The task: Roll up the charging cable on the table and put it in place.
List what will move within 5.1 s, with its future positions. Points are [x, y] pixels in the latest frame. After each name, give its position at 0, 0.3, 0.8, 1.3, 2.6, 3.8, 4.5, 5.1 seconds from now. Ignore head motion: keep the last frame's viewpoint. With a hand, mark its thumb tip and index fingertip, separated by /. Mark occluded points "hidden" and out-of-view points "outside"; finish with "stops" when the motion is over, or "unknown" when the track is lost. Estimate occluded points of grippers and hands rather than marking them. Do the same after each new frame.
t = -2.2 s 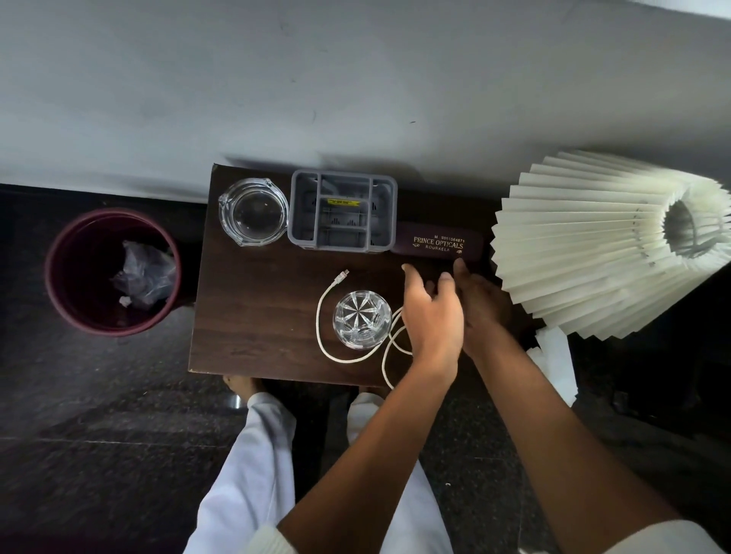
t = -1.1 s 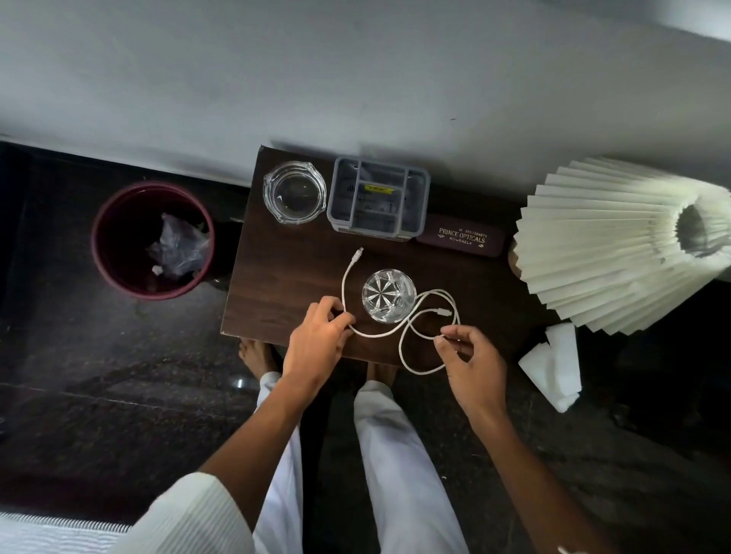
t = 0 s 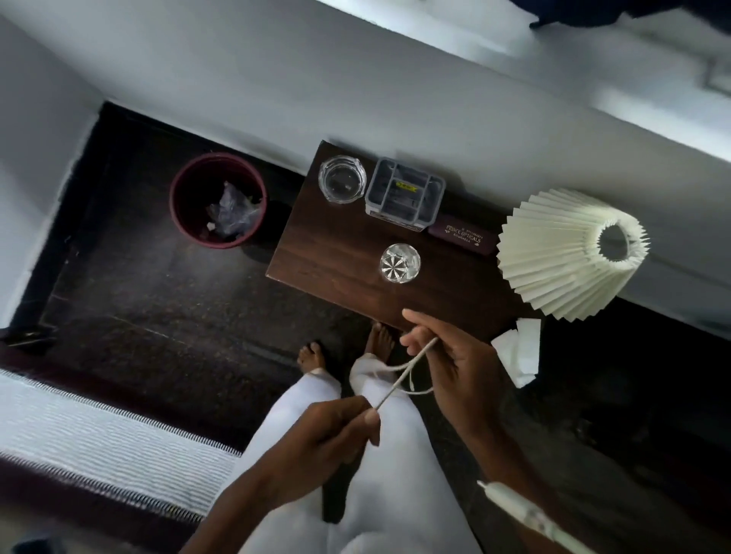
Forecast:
white charging cable: [409, 369] [306, 400] [129, 501] outside [226, 390] [328, 351] [325, 288] [252, 285]
left hand: [382, 409]/[381, 442] [284, 469]/[309, 496] [147, 413]/[162, 361] outside [240, 410]/[258, 423] [263, 292]/[355, 422] [307, 231]/[315, 328] [231, 213]/[242, 351]
right hand: [422, 331]/[410, 310] [318, 386]/[298, 369] outside [72, 444]/[83, 504] [190, 543]/[227, 510] [360, 291]/[375, 320] [288, 314]/[338, 292] [235, 287]/[225, 253]

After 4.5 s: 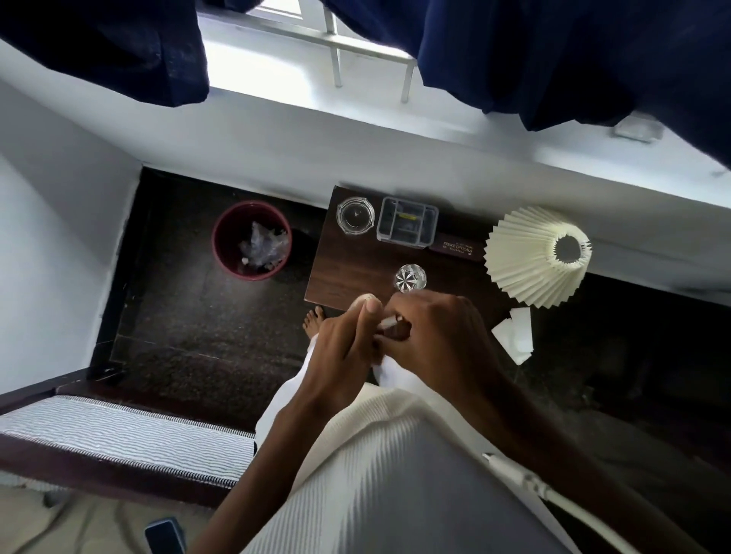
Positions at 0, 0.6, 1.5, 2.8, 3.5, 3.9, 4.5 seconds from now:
white charging cable: [383, 321] [351, 326] [347, 341] [375, 325] [450, 306] [459, 288] [451, 271]
left hand: [370, 294]/[378, 341] [336, 293]/[352, 356] [342, 308]/[350, 310] [353, 308]/[370, 307] [433, 305]/[434, 302] [443, 285]/[448, 281] [445, 270]/[438, 265]
right hand: [364, 335]/[387, 321] [340, 327]/[329, 309] [370, 305]/[359, 314] [385, 308]/[387, 291] [465, 299]/[469, 293] [471, 285]/[476, 282] [464, 274]/[468, 273]

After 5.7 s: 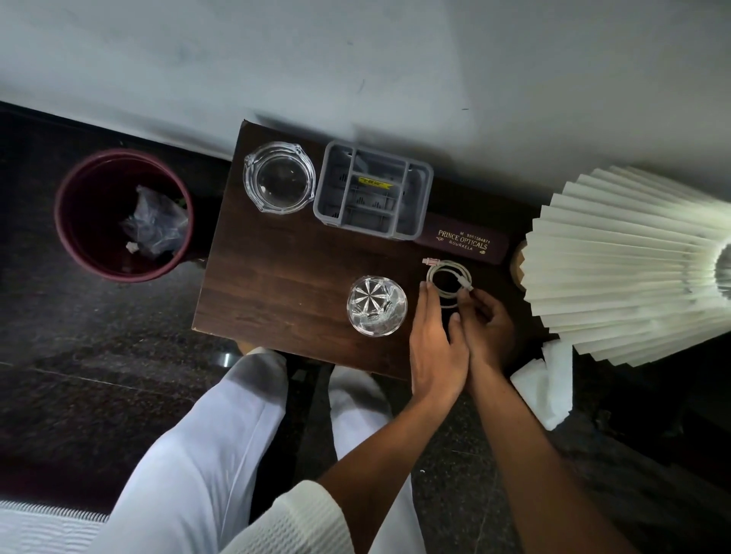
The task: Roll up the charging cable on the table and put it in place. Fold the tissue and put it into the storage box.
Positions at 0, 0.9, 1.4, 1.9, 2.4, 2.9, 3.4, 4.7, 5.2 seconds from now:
white folded tissues: [547, 384] [546, 377] [511, 381] [466, 391] [489, 373] [374, 351] [320, 324] [333, 320] [315, 276]
small white paper scrap: hidden hidden hidden hidden hidden hidden hidden [365, 298] [28, 200]
left hand: [453, 313]/[427, 277] [461, 394]/[472, 381] [457, 394]/[464, 384] [433, 394]/[434, 378] [353, 347]/[364, 335] [339, 334]/[360, 333] [297, 297]/[310, 305] [307, 292]/[316, 291] unknown
right hand: [465, 289]/[474, 288] [537, 395]/[583, 381] [510, 380]/[539, 360] [454, 389]/[472, 378] [508, 369]/[496, 365] [369, 336]/[397, 328] [426, 322]/[428, 308] [366, 300]/[363, 283] [42, 216]/[39, 181]

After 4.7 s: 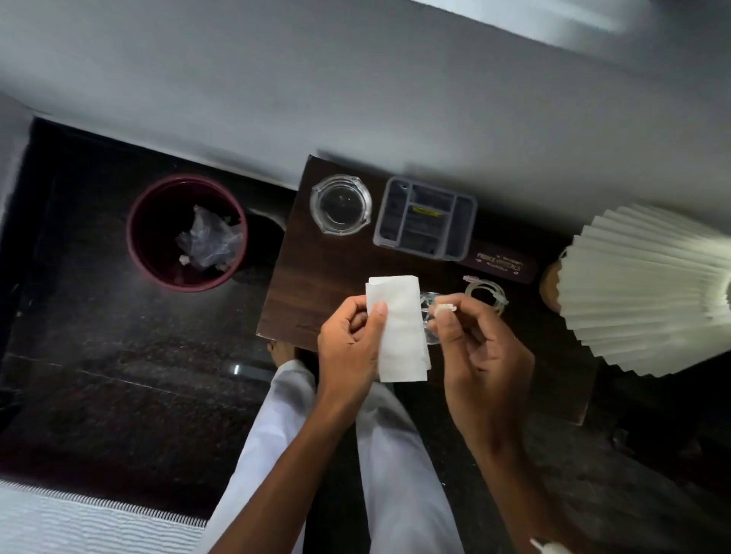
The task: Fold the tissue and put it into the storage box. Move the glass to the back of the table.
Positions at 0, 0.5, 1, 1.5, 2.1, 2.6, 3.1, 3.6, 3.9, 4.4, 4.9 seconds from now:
white folded tissues: [399, 328] [383, 290] [368, 254] [447, 246] [491, 230] [484, 229] [470, 226] stops
clear drinking glass: [431, 316] [431, 316] [431, 316] [431, 316] [431, 316] [431, 316] [431, 316] [431, 316] [428, 318] [422, 316] [363, 267]
small white paper scrap: [444, 308] [169, 223] hidden hidden hidden hidden hidden hidden hidden hidden hidden
right hand: [445, 310]/[443, 296] [180, 237]/[178, 209] [383, 265]/[432, 235] [441, 249]/[461, 238] [481, 234]/[498, 229] [472, 233]/[492, 227] [468, 231]/[485, 223] [486, 322]/[487, 293] [441, 347]/[457, 301] [405, 338]/[432, 295] [344, 296]/[377, 239]

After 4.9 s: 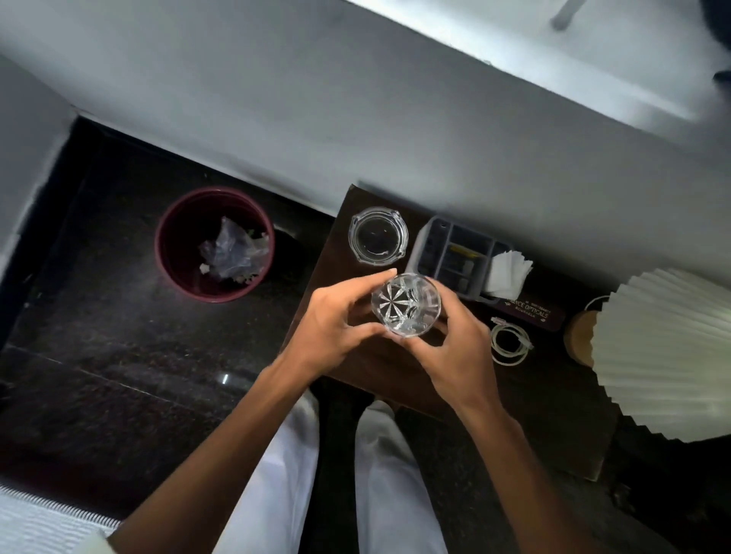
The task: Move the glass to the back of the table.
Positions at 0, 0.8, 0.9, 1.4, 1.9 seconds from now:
clear drinking glass: [405, 304] [389, 217] [388, 220] [385, 228] [381, 227]
left hand: [386, 329]/[384, 269] [378, 240]/[373, 191] [378, 241]/[373, 193] [379, 253]/[374, 203] [378, 266]/[366, 194]
right hand: [385, 331]/[421, 277] [371, 243]/[403, 202] [370, 244]/[403, 205] [367, 249]/[400, 214] [384, 255]/[413, 212]

